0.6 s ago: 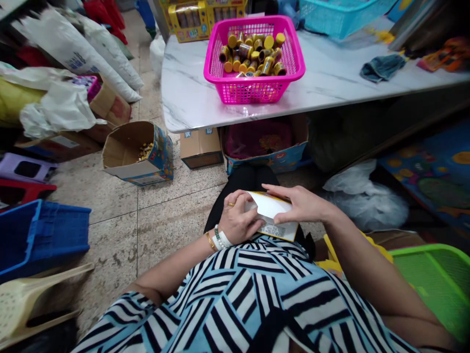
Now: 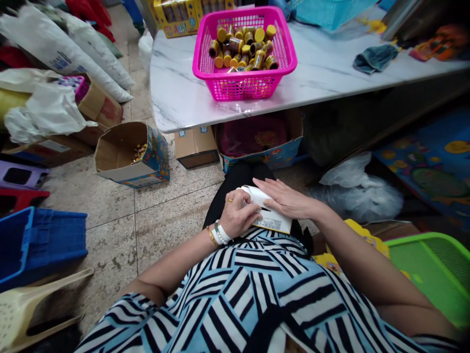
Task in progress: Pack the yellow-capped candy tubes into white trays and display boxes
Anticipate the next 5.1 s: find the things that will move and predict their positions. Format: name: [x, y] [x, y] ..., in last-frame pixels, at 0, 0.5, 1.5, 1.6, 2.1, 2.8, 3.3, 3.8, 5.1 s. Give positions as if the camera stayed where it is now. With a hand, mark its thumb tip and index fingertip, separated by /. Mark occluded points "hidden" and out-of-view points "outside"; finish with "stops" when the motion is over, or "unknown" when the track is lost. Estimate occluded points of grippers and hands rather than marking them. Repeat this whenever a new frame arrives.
yellow cardboard display box: [269, 213] [268, 213] [267, 214] [269, 214] [271, 215] [263, 216] [266, 218] [318, 115] [326, 45]
yellow cardboard display box: [360, 245] [360, 245] [360, 245] [360, 245] [360, 245] [360, 245] [360, 245] hidden [384, 268]
left hand: [261, 216]/[260, 210] [260, 217]/[259, 210] [256, 210]/[258, 211] [257, 212]/[260, 212] [271, 224]/[265, 216] [255, 193]/[253, 185] [256, 202]/[256, 189] [248, 187]/[233, 160] [272, 213]/[269, 208]
right hand: [264, 204]/[253, 184] [265, 211]/[253, 190] [271, 211]/[259, 191] [273, 210]/[261, 192] [269, 200]/[262, 187] [271, 205]/[258, 196] [295, 193]/[286, 185] [356, 123]/[376, 97] [463, 290]/[458, 300]

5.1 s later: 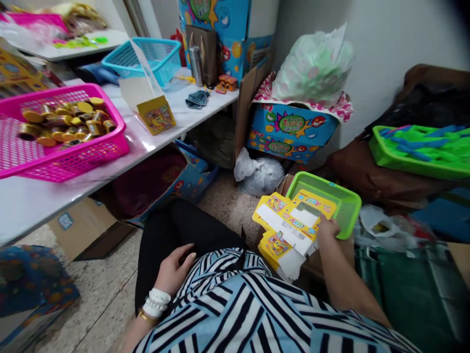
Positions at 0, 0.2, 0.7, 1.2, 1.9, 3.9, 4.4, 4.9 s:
yellow cardboard display box: [294, 221] [272, 193] [147, 260] [189, 243] [191, 247] [170, 250] [170, 283] [189, 285]
left hand: [196, 253]/[195, 246] [192, 247]/[193, 234] [121, 235]/[114, 230] [150, 221]/[154, 225] [152, 226]/[156, 226] [161, 239]/[162, 241] [156, 276]/[158, 271] [163, 287]/[164, 285]
right hand: [319, 205]/[322, 212] [294, 190]/[296, 192] [193, 217]/[203, 213] [221, 225]/[220, 217] [234, 218]/[208, 226] unknown

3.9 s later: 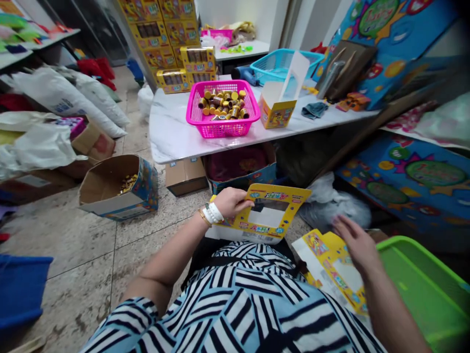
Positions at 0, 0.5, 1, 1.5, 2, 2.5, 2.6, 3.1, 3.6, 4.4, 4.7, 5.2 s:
yellow cardboard display box: [264, 214] [256, 236] [265, 248] [252, 209] [241, 196] [265, 205] [256, 200] [251, 176] [254, 211] [261, 213] [263, 213] [258, 221]
left hand: [253, 203]/[248, 205] [243, 225]/[244, 223] [243, 235]/[242, 235] [236, 217]/[233, 217] [219, 201]/[221, 200] [235, 210]/[241, 209] [233, 208]/[237, 207] [241, 211]/[251, 216] [234, 216]/[233, 221] [241, 216]/[239, 226] [243, 222]/[242, 230] [237, 217]/[227, 203]

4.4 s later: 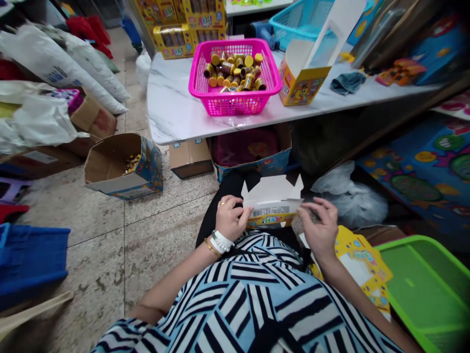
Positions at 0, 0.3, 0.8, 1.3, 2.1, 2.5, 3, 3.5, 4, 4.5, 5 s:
yellow cardboard display box: [272, 204] [273, 206] [264, 214] [261, 215] [259, 220] [262, 221] [264, 221] [265, 218] [264, 211] [263, 218] [262, 222]
left hand: [249, 206]/[246, 217] [251, 214]/[250, 221] [245, 207]/[234, 192] [245, 207]/[236, 185] [248, 207]/[246, 192] [251, 215]/[246, 194] [251, 216]/[239, 185] [262, 223]/[252, 217] [260, 219]/[256, 210] [253, 214]/[251, 203] [252, 207]/[248, 198]
right hand: [301, 209]/[303, 206] [298, 206]/[294, 202] [282, 222]/[284, 224] [289, 213]/[284, 193] [271, 215]/[273, 203] [290, 206]/[274, 203] [268, 222]/[258, 198] [265, 212]/[255, 194] [262, 203]/[256, 189] [272, 214]/[259, 195] [270, 213]/[259, 200]

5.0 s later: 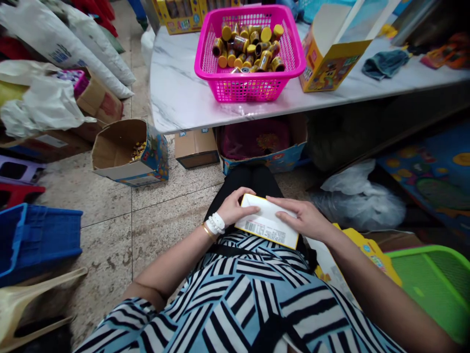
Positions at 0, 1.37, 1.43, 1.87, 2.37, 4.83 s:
yellow cardboard display box: [268, 221] [363, 76] [350, 65] [345, 61] stops
right hand: [279, 215]/[267, 199] [361, 83]/outside [350, 74]/outside [320, 174]/[347, 154] unknown

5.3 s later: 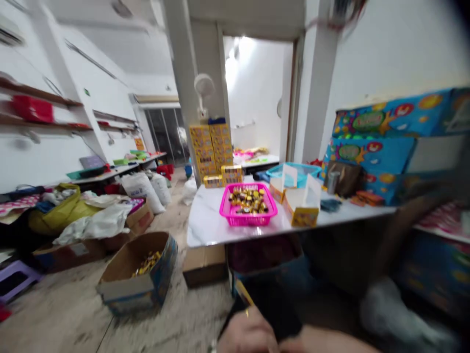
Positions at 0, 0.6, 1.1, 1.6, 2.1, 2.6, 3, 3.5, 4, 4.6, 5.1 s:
yellow cardboard display box: [246, 296] [298, 347] [288, 319] [283, 322] [271, 321] [268, 294] [271, 311] [256, 312] [283, 316] stops
left hand: outside outside outside/[294, 349] outside/[276, 349] [262, 305]/[269, 307] [251, 301]/[254, 293] [263, 326]/[268, 316] [251, 297]/[261, 310] [248, 288]/[245, 281] outside/[285, 337] outside/[287, 335]
right hand: outside/[271, 344] [300, 335]/[290, 326] [293, 294]/[286, 284] [310, 307]/[298, 292] outside/[283, 331] [325, 301]/[317, 301] [279, 318]/[271, 298] [281, 298]/[276, 275] [321, 328]/outside [348, 319]/[324, 322] [306, 323]/[304, 316]

